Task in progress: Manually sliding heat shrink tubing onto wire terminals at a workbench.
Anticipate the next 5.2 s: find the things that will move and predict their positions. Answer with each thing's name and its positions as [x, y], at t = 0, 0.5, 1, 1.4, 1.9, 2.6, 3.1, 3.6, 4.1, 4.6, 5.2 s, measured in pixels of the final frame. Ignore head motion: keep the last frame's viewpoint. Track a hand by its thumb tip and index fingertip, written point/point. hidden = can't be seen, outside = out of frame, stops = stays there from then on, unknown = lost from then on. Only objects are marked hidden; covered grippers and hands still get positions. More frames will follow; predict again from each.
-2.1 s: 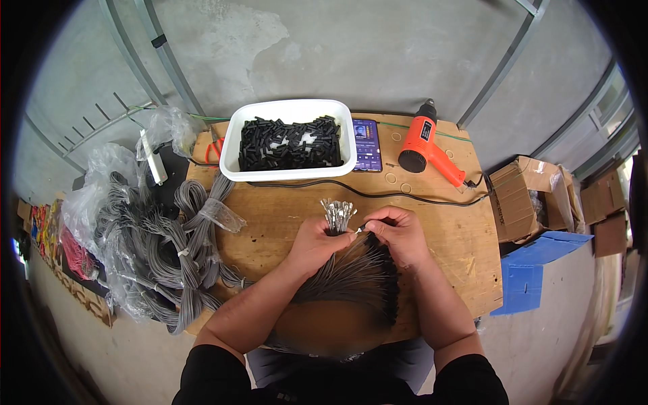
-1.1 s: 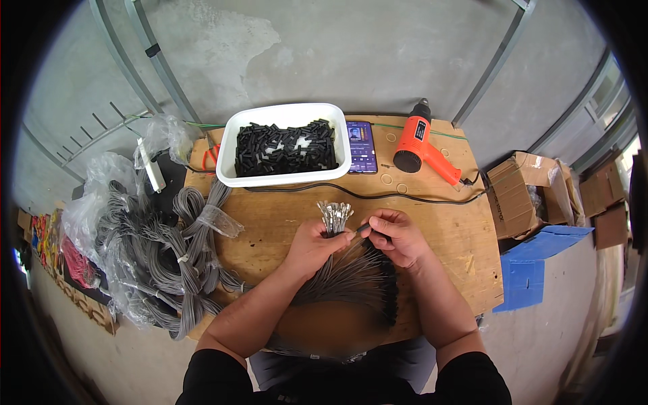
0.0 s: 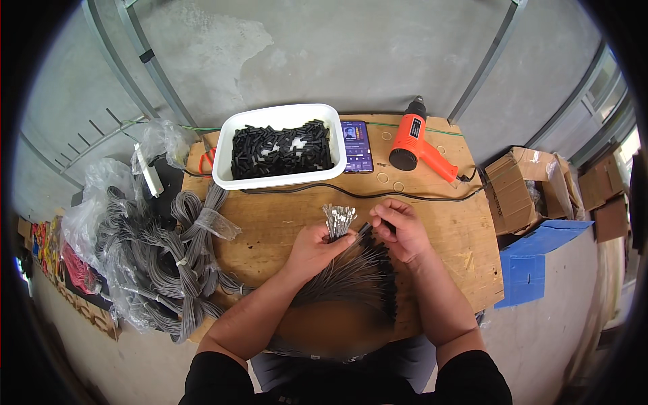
black heat shrink sleeve: hidden hidden hidden hidden hidden hidden hidden hidden [374, 208] [376, 214] [362, 224]
right hand: [378, 210]/[375, 212] [369, 217]/[368, 211] [369, 218]/[362, 209] [370, 218]/[360, 210] [369, 216]/[364, 217] [362, 224]/[361, 224] [361, 226]/[359, 226] [361, 225]/[359, 226] [382, 206]/[376, 199] [384, 209]/[378, 207] [367, 227]/[366, 219]

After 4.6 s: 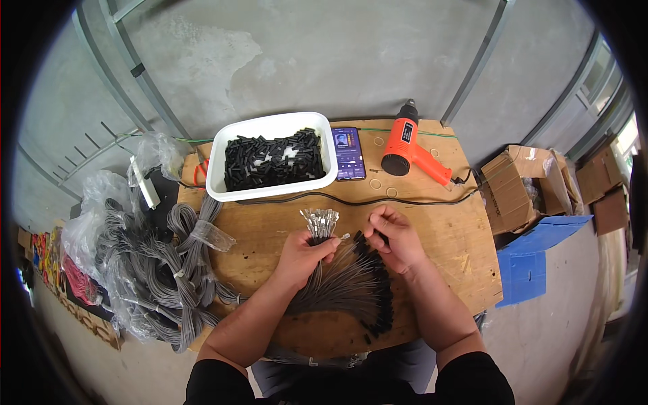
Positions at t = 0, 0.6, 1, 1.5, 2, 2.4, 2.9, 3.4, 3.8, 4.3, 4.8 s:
black heat shrink sleeve: [369, 221] [355, 231] [354, 233] [354, 236] [357, 232] [358, 235] [353, 241] hidden hidden hidden hidden
left hand: [337, 240]/[336, 241] [336, 239]/[336, 240] [338, 241]/[338, 240] [340, 242]/[341, 243] [339, 243]/[340, 244] [340, 245]/[341, 246] [341, 246]/[342, 246] [348, 251]/[348, 242] [350, 253]/[350, 244] [345, 249]/[348, 243] [342, 246]/[343, 241]
right hand: [376, 216]/[370, 214] [360, 234]/[359, 226] [359, 234]/[356, 227] [360, 236]/[357, 230] [368, 228]/[363, 222] [368, 226]/[362, 228] [363, 232]/[358, 233] [367, 224]/[367, 223] [361, 231]/[365, 230] stops

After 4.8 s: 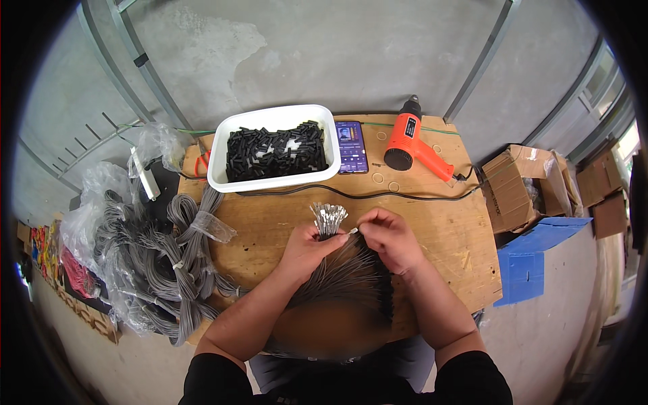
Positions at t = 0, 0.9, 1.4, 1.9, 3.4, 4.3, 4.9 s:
left hand: [344, 239]/[345, 235] [342, 234]/[341, 230] [343, 236]/[343, 234] [346, 239]/[346, 237] [345, 241]/[346, 237] [335, 228]/[339, 226] [336, 236]/[339, 225]
right hand: [365, 227]/[363, 223] [365, 224]/[363, 217] [365, 223]/[361, 215] [364, 224]/[360, 219] [366, 223]/[359, 226] [350, 240]/[349, 233] [356, 234]/[357, 229]

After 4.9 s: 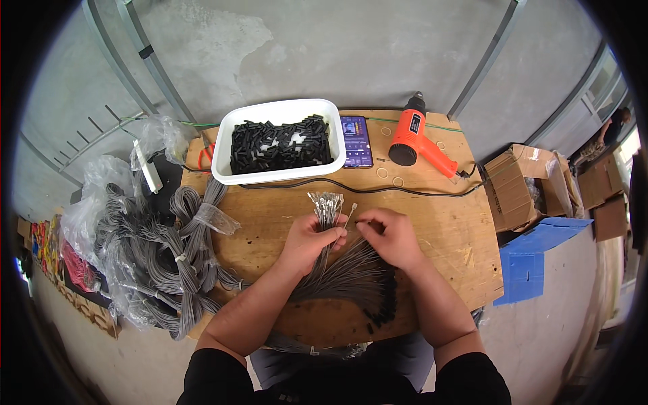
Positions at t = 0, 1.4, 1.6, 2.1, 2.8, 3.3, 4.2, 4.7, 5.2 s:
black heat shrink sleeve: hidden hidden hidden [371, 210] [360, 218] [361, 219] stops
left hand: [339, 230]/[343, 219] [344, 228]/[342, 229] [344, 227]/[343, 229] [344, 227]/[343, 227] [345, 227]/[343, 226] [346, 229]/[344, 229] [346, 229]/[346, 229] stops
right hand: [359, 228]/[361, 223] [389, 200]/[383, 198] [387, 199]/[381, 200] [377, 206]/[368, 205] [368, 220]/[366, 214] [368, 220]/[366, 214] [375, 213]/[370, 209] [372, 213]/[366, 216] [374, 213]/[370, 213]

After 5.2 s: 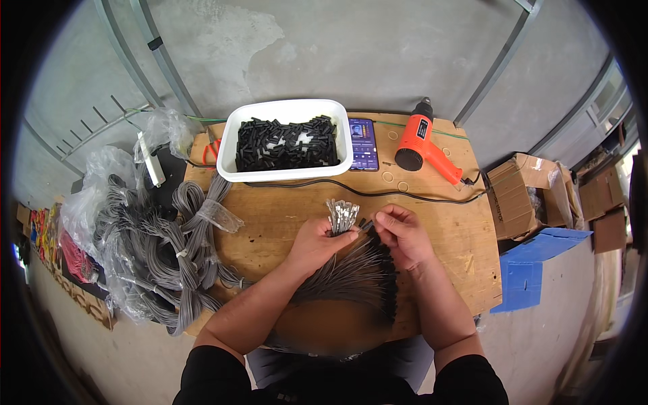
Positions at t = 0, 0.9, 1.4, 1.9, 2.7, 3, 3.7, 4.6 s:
black heat shrink sleeve: hidden hidden [385, 208] [369, 219] [365, 222] [366, 223] stops
right hand: [379, 217]/[375, 217] [366, 229]/[368, 227] [391, 209]/[387, 200] [376, 221]/[372, 212] [373, 224]/[369, 217] [372, 223]/[369, 216] [373, 226]/[370, 221] [379, 217]/[370, 222]

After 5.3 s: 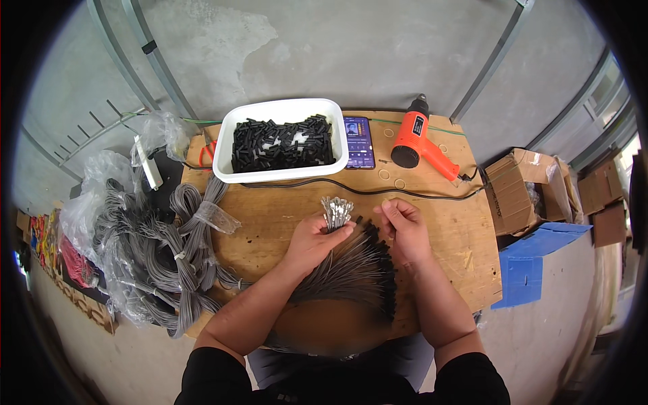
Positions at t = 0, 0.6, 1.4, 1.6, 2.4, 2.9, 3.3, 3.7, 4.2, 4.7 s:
bundle of grey wires with metal terminals: [335, 259] [332, 259] [346, 257] [351, 257] [339, 264] [344, 262] [341, 263] [343, 258] [335, 261] [334, 259]
handful of black heat shrink sleeves: hidden hidden [315, 152] [290, 150] [282, 135] [300, 126] [304, 120] [359, 134] [402, 210] [394, 222]
left hand: [350, 231]/[352, 227] [344, 226]/[346, 221] [351, 228]/[352, 227] [354, 228]/[354, 226] [355, 225]/[346, 237] [357, 226]/[343, 237] [354, 227]/[343, 238] [355, 228]/[354, 230] [346, 228]/[347, 226] [344, 233]/[345, 231]
right hand: [386, 205]/[378, 214] [358, 241]/[359, 235] [330, 158]/[310, 144] [307, 165]/[280, 148] [274, 131]/[272, 127] [286, 111]/[284, 113] [296, 100]/[288, 104] [353, 115]/[347, 115] [402, 194]/[396, 191] [393, 201]/[385, 205]

